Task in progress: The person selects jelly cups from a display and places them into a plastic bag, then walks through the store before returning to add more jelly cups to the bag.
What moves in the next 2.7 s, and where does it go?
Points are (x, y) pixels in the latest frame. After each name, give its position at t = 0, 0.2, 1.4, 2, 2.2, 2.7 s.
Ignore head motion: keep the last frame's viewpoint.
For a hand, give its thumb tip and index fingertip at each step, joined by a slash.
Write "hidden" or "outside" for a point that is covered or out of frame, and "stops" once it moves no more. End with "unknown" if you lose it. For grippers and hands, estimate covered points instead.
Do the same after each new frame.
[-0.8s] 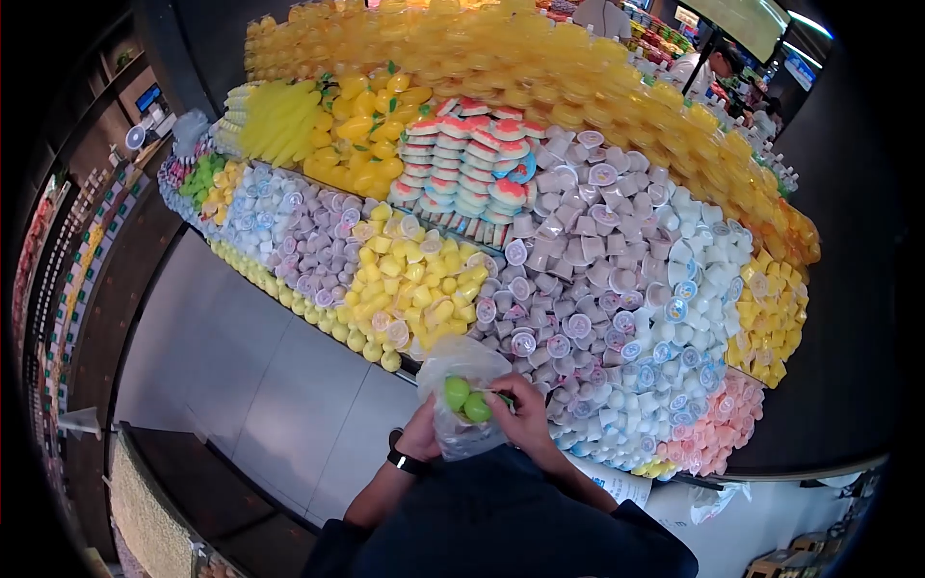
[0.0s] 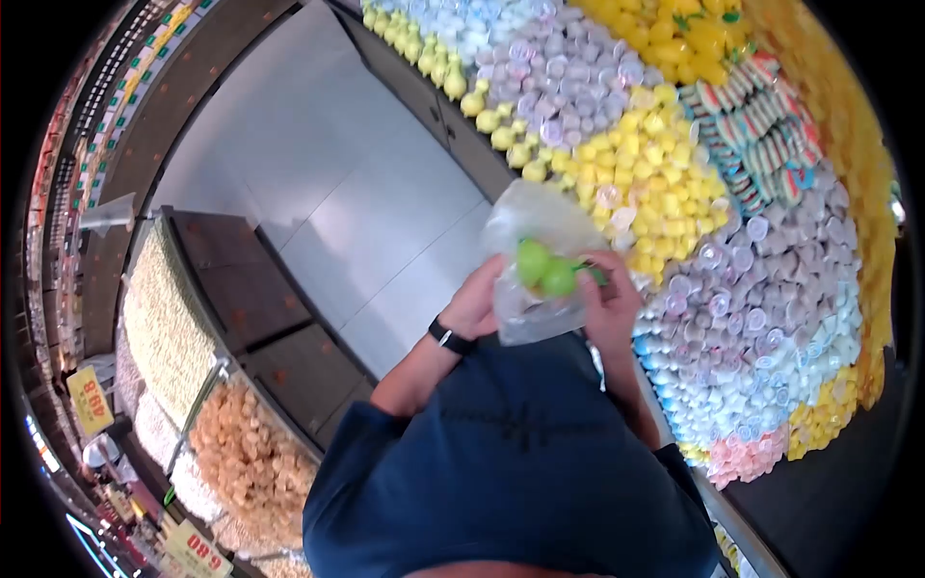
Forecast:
clear plastic bag: (542, 263) (488, 252) (570, 138) (526, 61) (536, 67) (528, 70)
bunch of green fruit-shaped jellies: (546, 270) (488, 254) (589, 130) (523, 46) stops
left hand: (507, 255)/(542, 252) (464, 238)/(499, 235) (556, 121)/(579, 129) (510, 43)/(538, 59) (524, 48)/(550, 64) (518, 50)/(546, 69)
right hand: (580, 277)/(583, 259) (529, 256)/(530, 241) (609, 140)/(613, 130) (545, 58)/(556, 52) (555, 59)/(566, 56) (554, 57)/(562, 56)

